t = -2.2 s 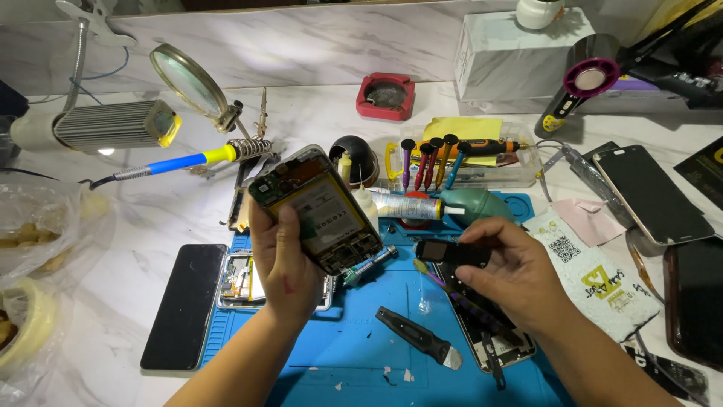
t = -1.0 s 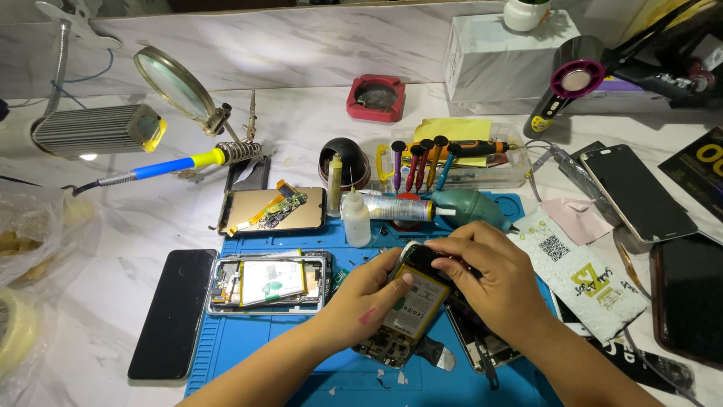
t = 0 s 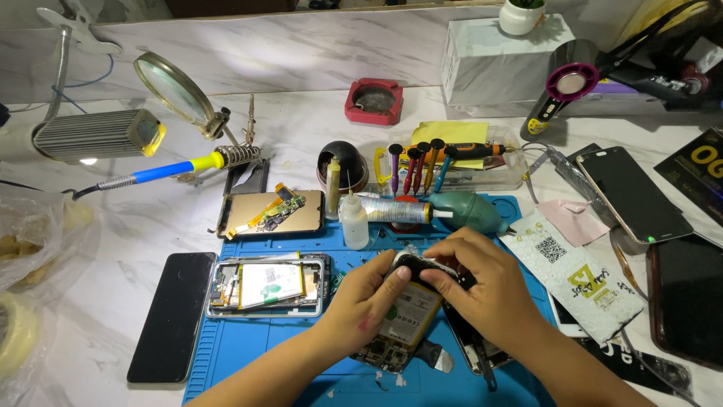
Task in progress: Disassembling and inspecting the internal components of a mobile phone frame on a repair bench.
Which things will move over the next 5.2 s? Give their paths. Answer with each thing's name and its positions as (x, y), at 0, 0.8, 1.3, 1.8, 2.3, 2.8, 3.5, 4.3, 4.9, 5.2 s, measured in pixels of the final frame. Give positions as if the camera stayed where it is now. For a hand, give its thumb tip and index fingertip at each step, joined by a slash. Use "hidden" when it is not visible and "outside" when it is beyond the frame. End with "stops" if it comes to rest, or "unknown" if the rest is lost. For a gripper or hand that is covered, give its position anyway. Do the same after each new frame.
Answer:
opened phone frame with yellow-edged battery: (404, 314) (420, 329) (420, 330) (420, 333) (424, 334) (420, 331) (414, 342) (416, 342) (416, 337) (406, 310)
small black speaker cover module: (423, 269) (424, 317) (422, 325) (423, 329) (424, 331) (421, 306) (420, 296) (419, 313) (412, 310) (406, 271)
left hand: (408, 269)/(404, 287) (401, 310)/(415, 306) (417, 327)/(415, 310) (421, 331)/(414, 314) (422, 334)/(417, 316) (418, 304)/(402, 307) (428, 310)/(421, 295) (427, 325)/(409, 310) (431, 324)/(401, 315) (415, 284)/(401, 281)
right hand: (425, 272)/(425, 258) (441, 326)/(464, 327) (432, 336)/(462, 332) (432, 340)/(455, 335) (452, 340)/(462, 337) (445, 326)/(454, 323) (447, 325)/(449, 329) (452, 345)/(450, 338) (447, 330)/(446, 333) (439, 288)/(440, 257)

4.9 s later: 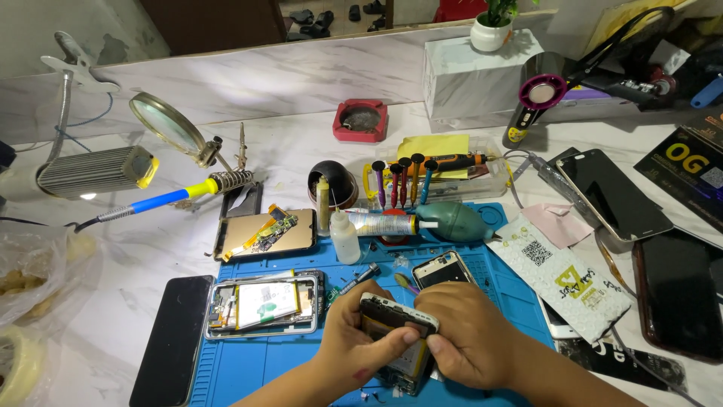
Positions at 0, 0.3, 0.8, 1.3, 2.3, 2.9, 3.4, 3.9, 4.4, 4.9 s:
opened phone frame with yellow-edged battery: (401, 344) (392, 319) (390, 305) (389, 314) (394, 324) (393, 317) (374, 302) stops
small black speaker cover module: (396, 318) (390, 280) (388, 299) (384, 333) (388, 311) (395, 291) (421, 265) (430, 259) (428, 241) (461, 237)
left hand: (415, 331)/(389, 324) (399, 293)/(387, 291) (397, 298)/(381, 292) (391, 295)/(375, 292) (389, 312)/(380, 289) (381, 289)/(388, 286) (369, 266)/(366, 246) (372, 269)/(369, 247) stops
right hand: (426, 334)/(430, 339) (422, 296)/(421, 265) (421, 307)/(422, 295) (423, 339)/(419, 338) (424, 327)/(419, 338) (410, 295)/(409, 281) (428, 274)/(448, 274) (437, 255)/(462, 272) (447, 234)/(445, 265) (466, 226)/(462, 267)

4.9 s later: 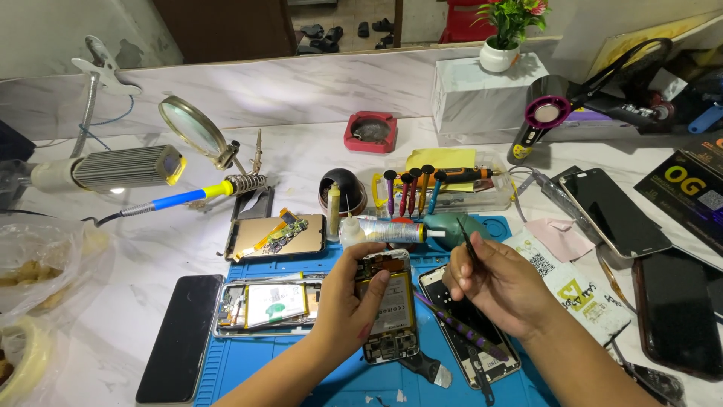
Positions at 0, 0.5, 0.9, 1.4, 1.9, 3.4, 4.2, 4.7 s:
opened phone frame with yellow-edged battery: (385, 306) (397, 308) (408, 309) (411, 312) (414, 317) (414, 320) (419, 326) (420, 325)
small black speaker cover module: (469, 244) (459, 259) (426, 277) (410, 274) (413, 285) (412, 279) (420, 322) (421, 324)
left hand: (385, 274)/(384, 251) (395, 288)/(368, 236) (399, 285)/(390, 272) (390, 291)/(403, 269) (394, 287)/(409, 270) (380, 272)/(407, 271) (401, 317)/(418, 303) (401, 318)/(421, 307)
right hand: (474, 234)/(469, 273) (479, 243)/(462, 260) (447, 272)/(438, 263) (444, 272)/(451, 264) (431, 285)/(441, 275) (436, 273)/(442, 268) (432, 332)/(451, 324) (432, 333)/(451, 328)

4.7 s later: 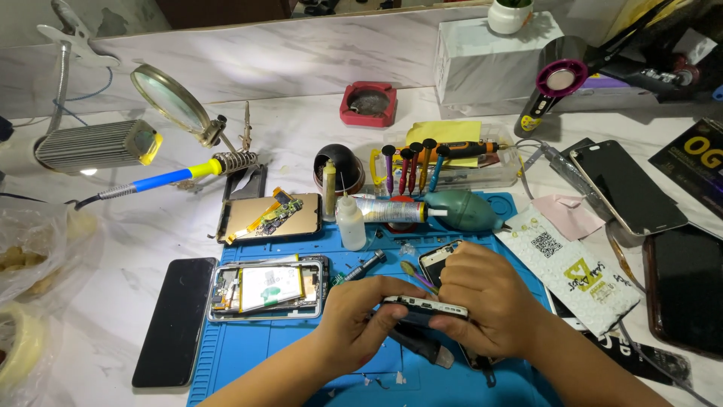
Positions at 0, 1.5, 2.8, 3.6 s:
opened phone frame with yellow-edged battery: (420, 313) (435, 333) (435, 332) (419, 290)
left hand: (400, 307)/(421, 293) (409, 328)/(430, 319) (404, 322)/(424, 316) (413, 298)/(408, 290)
right hand: (433, 322)/(452, 315) (432, 346)/(443, 330) (432, 345)/(454, 333) (430, 296)/(424, 282)

